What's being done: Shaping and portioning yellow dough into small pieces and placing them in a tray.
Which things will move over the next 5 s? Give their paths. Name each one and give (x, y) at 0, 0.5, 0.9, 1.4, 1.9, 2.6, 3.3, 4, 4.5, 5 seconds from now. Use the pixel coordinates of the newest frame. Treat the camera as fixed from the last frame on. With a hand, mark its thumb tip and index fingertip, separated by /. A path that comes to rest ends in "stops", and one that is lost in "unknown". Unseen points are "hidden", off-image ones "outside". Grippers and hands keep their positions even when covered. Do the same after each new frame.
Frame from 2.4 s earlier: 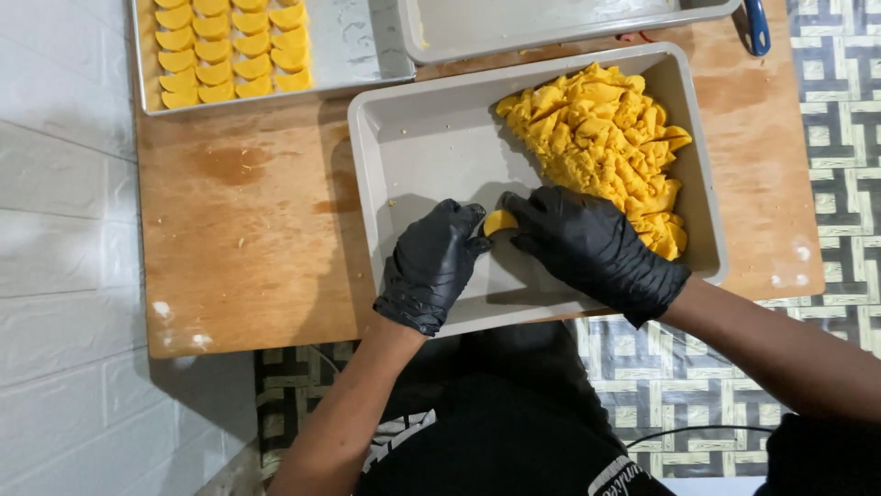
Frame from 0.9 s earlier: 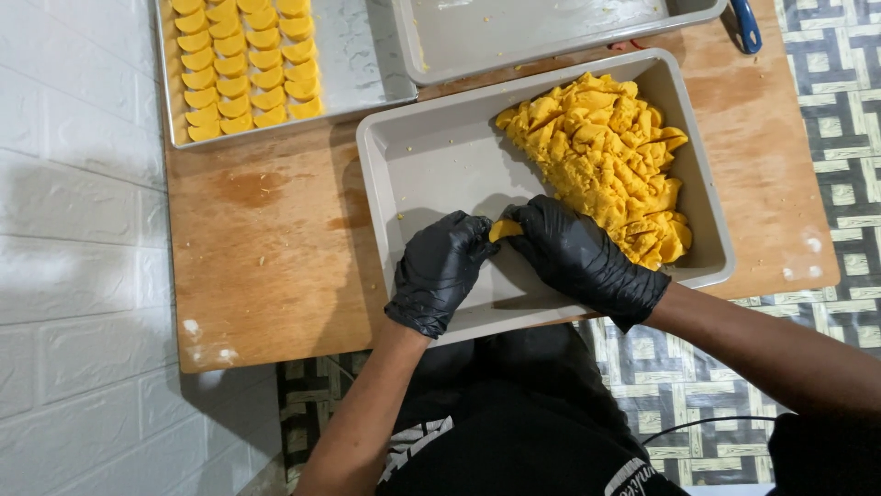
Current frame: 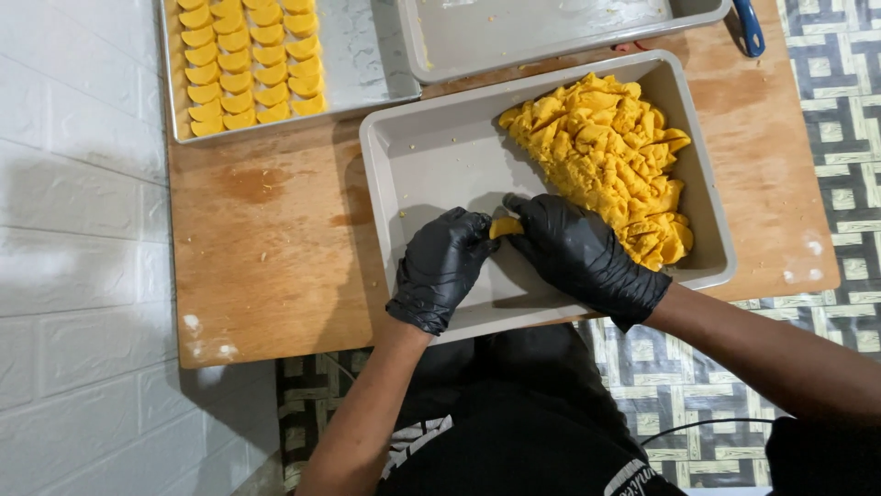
small metal crescent cutter: (502, 226) (496, 226) (496, 224) (499, 220) (497, 221) (501, 219) (496, 224) (495, 225) (499, 225) (458, 176)
left hand: (497, 241)/(491, 223) (496, 237)/(490, 219) (496, 238)/(489, 220) (492, 238)/(488, 218) (495, 239)/(491, 220) (495, 236)/(490, 217) (498, 235)/(494, 217) (496, 235)/(496, 215) (501, 237)/(500, 214) (439, 189)/(434, 173)
right hand: (514, 235)/(513, 203) (511, 231)/(512, 224) (513, 232)/(519, 228) (514, 232)/(505, 222) (509, 237)/(502, 224) (506, 231)/(505, 224) (510, 235)/(512, 227) (508, 239)/(512, 224) (515, 240)/(522, 237) (528, 211)/(512, 193)

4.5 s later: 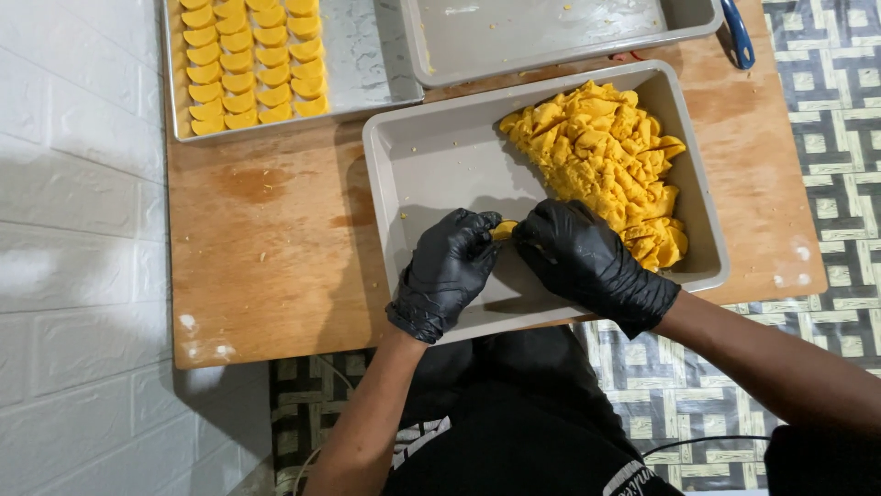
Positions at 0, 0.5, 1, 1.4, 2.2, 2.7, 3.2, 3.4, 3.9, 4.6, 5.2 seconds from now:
small metal crescent cutter: (501, 227) (462, 179) (461, 185) (461, 186) (352, 198) (341, 196) (346, 197) (359, 196) (369, 195) (363, 197) (509, 237)
yellow dough crescent: (504, 230) (499, 231) (497, 236) (501, 243) (352, 67) (319, 105) (337, 100) (337, 100) (341, 96) (346, 104) (346, 104)
left hand: (502, 240)/(502, 217) (443, 191)/(438, 176) (443, 193)/(435, 174) (444, 192)/(436, 174) (337, 208)/(333, 193) (332, 212)/(333, 193) (336, 213)/(330, 193) (345, 211)/(336, 189) (355, 211)/(349, 187) (349, 209)/(344, 189) (499, 235)/(500, 228)
right hand: (517, 243)/(524, 239) (531, 214)/(516, 196) (492, 245)/(492, 222) (490, 253)/(487, 225) (349, 64)/(353, 45) (322, 102)/(318, 100) (324, 73)/(326, 72) (398, 71)/(397, 56) (366, 95)/(336, 83) (352, 94)/(345, 80) (641, 283)/(640, 266)

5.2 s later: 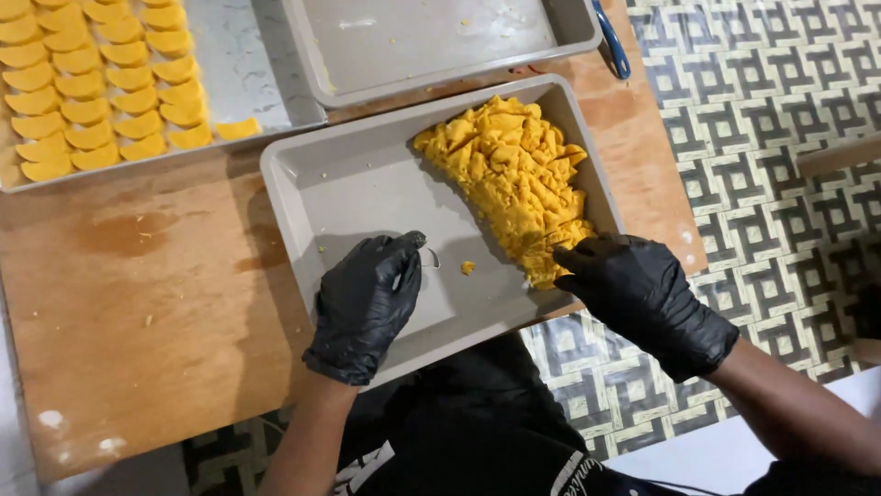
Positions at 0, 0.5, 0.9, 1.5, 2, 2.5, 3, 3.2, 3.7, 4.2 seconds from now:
small metal crescent cutter: (429, 256) (409, 239) (400, 241) (404, 254) (406, 256) (400, 247) (400, 238) (399, 236) (403, 237) (404, 241)
small yellow dough piece: hidden (520, 259) (459, 250) (457, 258) (456, 258) (451, 261) (409, 233) (400, 235) (403, 240) (406, 245)
left hand: (419, 255)/(419, 248) (400, 239)/(396, 235) (394, 240)/(388, 230) (393, 247)/(391, 228) (397, 250)/(394, 233) (401, 252)/(375, 217) (405, 251)/(390, 224) stops
right hand: (559, 279)/(556, 262) (520, 277)/(522, 254) (471, 258)/(461, 239) (468, 283)/(458, 245) (475, 271)/(478, 256) (431, 227)/(417, 211) (407, 241)/(394, 222) (399, 227)/(391, 213) (403, 234)/(394, 230) (395, 255)/(386, 241)

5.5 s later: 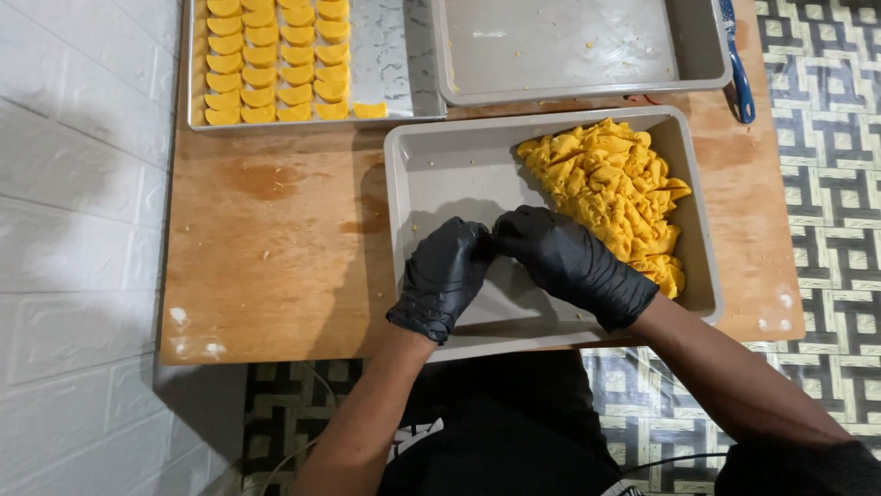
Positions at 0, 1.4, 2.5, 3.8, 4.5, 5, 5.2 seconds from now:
left hand: (491, 251)/(482, 225) (498, 250)/(492, 226) (481, 249)/(480, 214) (486, 251)/(477, 218) (495, 257)/(482, 231) (493, 265)/(485, 242) (501, 281)/(482, 245)
right hand: (498, 256)/(500, 252) (533, 244)/(531, 233) (491, 245)/(490, 244) (486, 248)/(491, 239) (514, 244)/(519, 244) (510, 259)/(515, 233) (503, 261)/(495, 215)

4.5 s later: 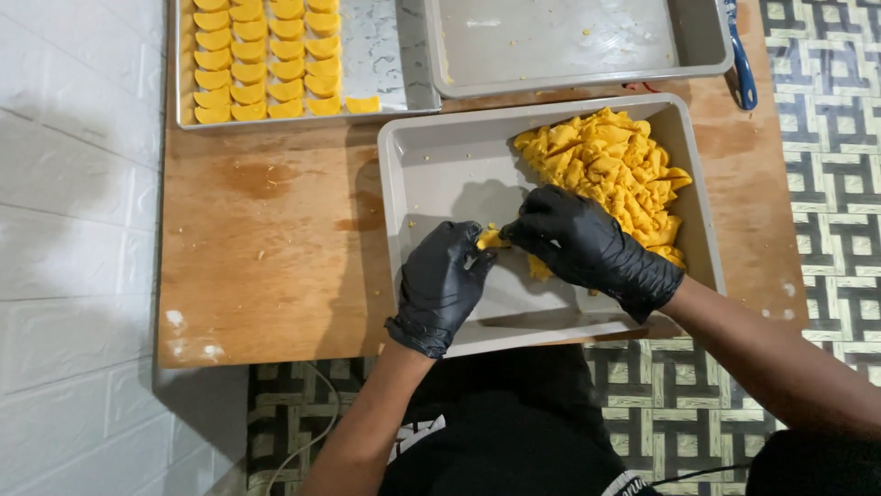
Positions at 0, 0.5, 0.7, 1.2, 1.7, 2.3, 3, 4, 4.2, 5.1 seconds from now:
left hand: (493, 251)/(479, 226) (491, 260)/(482, 237) (499, 277)/(479, 240) (506, 282)/(466, 246) (500, 289)/(483, 247) (516, 302)/(484, 232) (485, 274)/(460, 236) (477, 268)/(461, 238) (478, 265)/(461, 234) (488, 252)/(476, 222)
right hand: (512, 239)/(517, 238) (507, 254)/(512, 227) (501, 256)/(492, 209) (511, 265)/(500, 241) (490, 252)/(495, 226) (518, 267)/(513, 254) (487, 256)/(476, 234) (499, 286)/(483, 248) (504, 279)/(495, 232) (506, 288)/(507, 248)

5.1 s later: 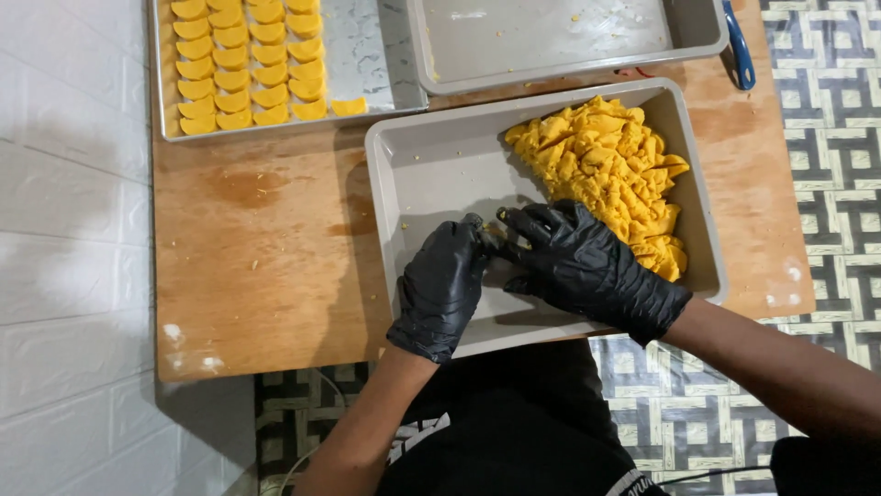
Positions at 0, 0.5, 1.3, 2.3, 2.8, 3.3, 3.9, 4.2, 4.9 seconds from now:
small yellow dough piece: (493, 234) (498, 240) (495, 240) (489, 241) (479, 249) (493, 242) (493, 242) (500, 241) (490, 249)
left hand: (484, 252)/(471, 222) (494, 252)/(482, 219) (493, 246)/(487, 219) (478, 249)/(480, 209) (458, 230)/(460, 187) (453, 231)/(461, 195) (462, 234)/(468, 198) (490, 252)/(493, 219) (495, 255)/(485, 224)
right hand: (503, 288)/(502, 248) (517, 260)/(514, 221) (508, 246)/(523, 246) (517, 272)/(510, 237) (495, 282)/(486, 239) (496, 265)/(487, 206) (494, 267)/(498, 222) (509, 270)/(523, 244) (519, 271)/(512, 248)

